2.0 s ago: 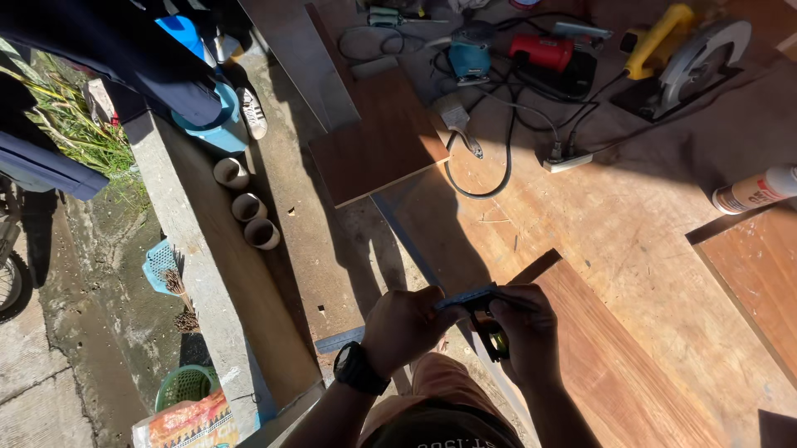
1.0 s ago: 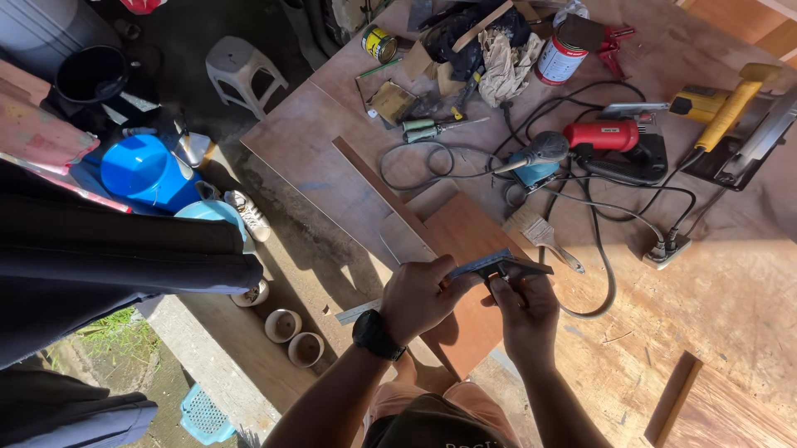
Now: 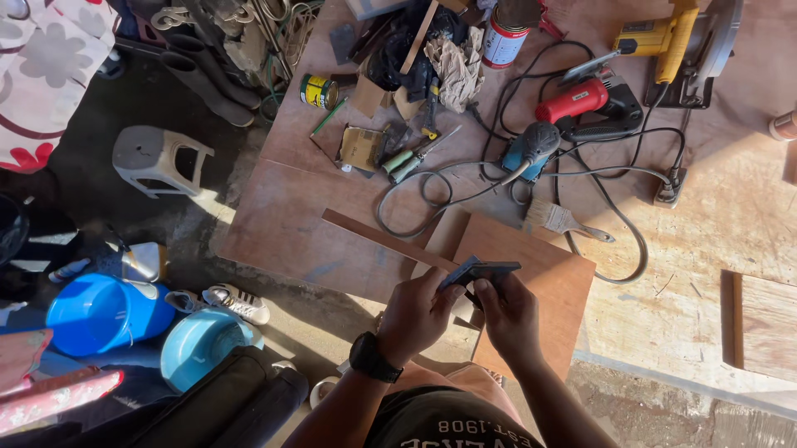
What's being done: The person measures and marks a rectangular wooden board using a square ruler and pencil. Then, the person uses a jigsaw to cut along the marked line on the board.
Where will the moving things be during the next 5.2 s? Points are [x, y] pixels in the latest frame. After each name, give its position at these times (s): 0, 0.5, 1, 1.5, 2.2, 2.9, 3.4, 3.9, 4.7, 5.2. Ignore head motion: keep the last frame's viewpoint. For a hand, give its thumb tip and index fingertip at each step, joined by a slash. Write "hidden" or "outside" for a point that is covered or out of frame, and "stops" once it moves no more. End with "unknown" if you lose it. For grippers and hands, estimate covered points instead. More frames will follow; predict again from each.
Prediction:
metal combination square with black head: [463, 274] [455, 244] [345, 175] [246, 153] [292, 168] [565, 310] [541, 361] [531, 358] stops
green pencil: [329, 117] [329, 117] [329, 117] [329, 117] [381, 140] [536, 388] [524, 423] [519, 431] [514, 424] [518, 421]
left hand: [458, 287]/[454, 287] [443, 251]/[437, 262] [297, 166]/[300, 157] [226, 187]/[243, 153] [240, 189]/[277, 165] [539, 371]/[565, 338] [507, 343]/[535, 335] [523, 282]/[546, 269] [541, 313]/[564, 297] [536, 311]/[562, 287]
right hand: [482, 280]/[482, 292] [460, 255]/[464, 261] [341, 182]/[352, 178] [327, 140]/[315, 125] [370, 132]/[375, 137] [534, 360]/[552, 349] [523, 395]/[531, 400] [518, 399]/[528, 399] [510, 393]/[518, 390] [515, 392]/[523, 389]

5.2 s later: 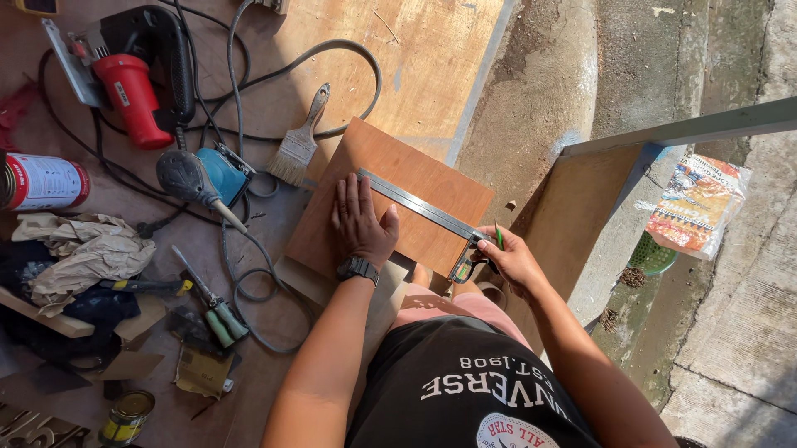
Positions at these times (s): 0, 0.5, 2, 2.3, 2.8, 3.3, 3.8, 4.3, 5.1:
left hand: [392, 210]/[367, 178] [391, 215]/[360, 184] [399, 222]/[357, 193] [395, 219]/[357, 192] [379, 212]/[358, 190] [380, 214]/[356, 190] [406, 218]/[358, 188] stops
right hand: [473, 245]/[472, 232] [469, 248]/[469, 236] [464, 251]/[470, 244] stops

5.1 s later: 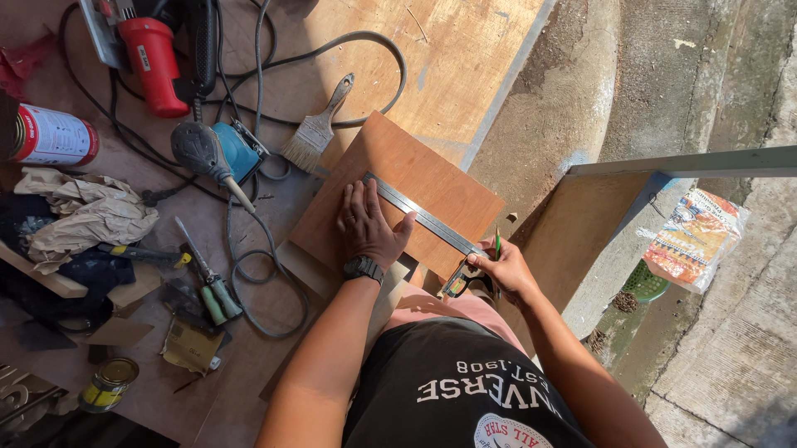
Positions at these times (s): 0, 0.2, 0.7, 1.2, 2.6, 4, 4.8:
metal combination square with black head: [440, 229] [440, 229] [437, 228] [430, 223] [512, 186] [371, 271] [375, 312]
green pencil: [497, 253] [497, 252] [496, 192] [495, 207] [565, 200] [376, 226] [374, 265]
brown wooden board with long narrow strip: [396, 203] [396, 203] [396, 203] [396, 203] [394, 210] [369, 264] [369, 264]
left hand: [416, 215]/[372, 181] [416, 218]/[373, 182] [417, 218]/[373, 182] [415, 219]/[370, 181] [454, 270]/[452, 270] [385, 366]/[387, 352] [387, 344]/[387, 335]
right hand: [462, 257]/[471, 247] [464, 258]/[473, 248] [500, 208]/[493, 188] [473, 214]/[477, 213] [533, 211]/[537, 203] [379, 231]/[360, 237] [372, 268]/[365, 274]

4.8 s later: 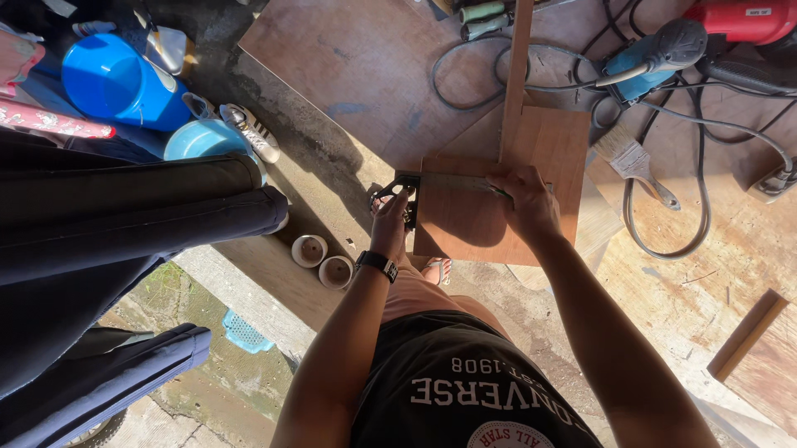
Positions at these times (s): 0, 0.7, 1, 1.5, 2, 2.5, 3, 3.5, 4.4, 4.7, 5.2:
green pencil: [501, 193] [601, 197] [527, 196] [526, 197] [526, 196] [526, 194] [526, 194] [523, 193] [523, 194] [524, 195] [561, 178]
left hand: [408, 188]/[411, 189] [419, 184]/[418, 194] [417, 186]/[416, 191] [413, 192]/[413, 204] [412, 193]/[413, 204] [413, 195]/[414, 201] [412, 195]/[414, 201] [413, 194]/[414, 202] [484, 244]/[482, 219] [482, 223]/[474, 185] [483, 224]/[477, 186]
right hand: [498, 190]/[492, 182] [592, 189]/[581, 177] [513, 197]/[508, 188] [514, 197]/[510, 193] [514, 196]/[511, 193] [513, 197]/[511, 190] [512, 198]/[510, 191] [507, 197]/[505, 186] [507, 198]/[504, 186] [508, 201]/[505, 190] [565, 180]/[557, 161]

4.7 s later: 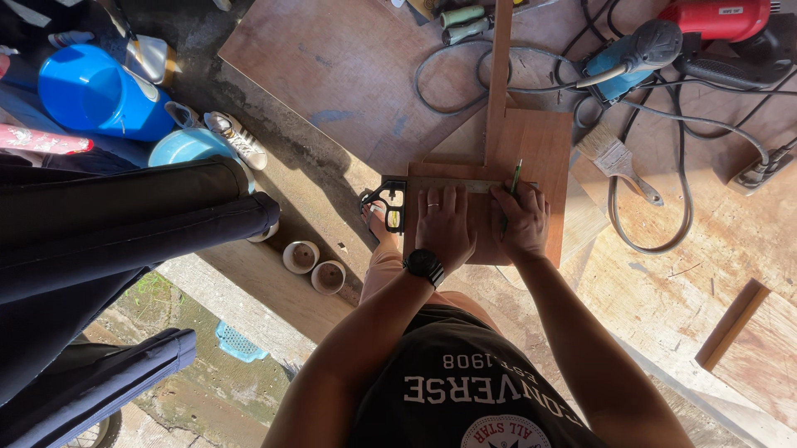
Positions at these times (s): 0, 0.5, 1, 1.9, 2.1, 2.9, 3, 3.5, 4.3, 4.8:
green pencil: [512, 195] [547, 179] [512, 156] [502, 142] [524, 152] [507, 195] stops
left hand: [471, 225]/[461, 187] [472, 226]/[465, 188] [483, 233]/[465, 188] [472, 237]/[467, 191] [470, 236]/[468, 191] [398, 182]/[392, 164] stops
right hand: [496, 202]/[493, 191] [551, 181]/[543, 162] [493, 153]/[488, 147] [504, 122]/[478, 129] [499, 128]/[482, 133] [501, 195]/[493, 191] stops

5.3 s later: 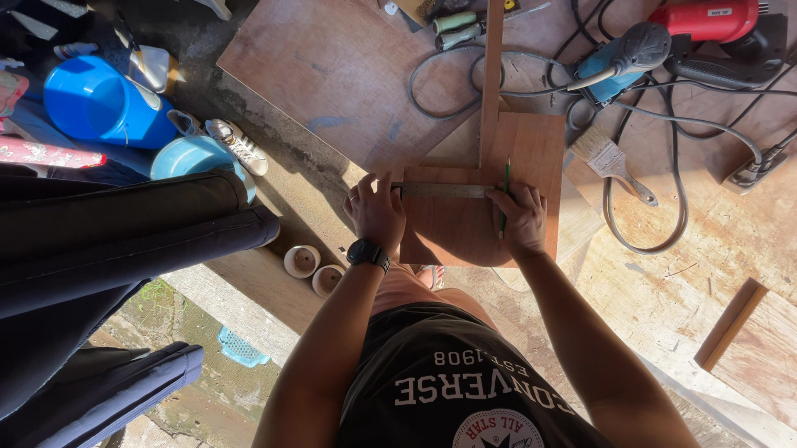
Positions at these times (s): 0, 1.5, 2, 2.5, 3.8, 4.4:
metal combination square with black head: [436, 190] [402, 192] [403, 191] [426, 188] [443, 187] [402, 193]
green pencil: [504, 197] [440, 174] [438, 175] [479, 171] [539, 162] [402, 146]
left hand: [398, 194]/[390, 173] [479, 234]/[468, 206] [476, 233]/[468, 203] [475, 233]/[469, 192] [479, 233]/[470, 192] [479, 234]/[468, 202]
right hand: [499, 200]/[490, 197] [424, 178]/[419, 172] [424, 181]/[418, 176] [463, 176]/[458, 169] [525, 170]/[531, 176] [387, 149]/[383, 153]

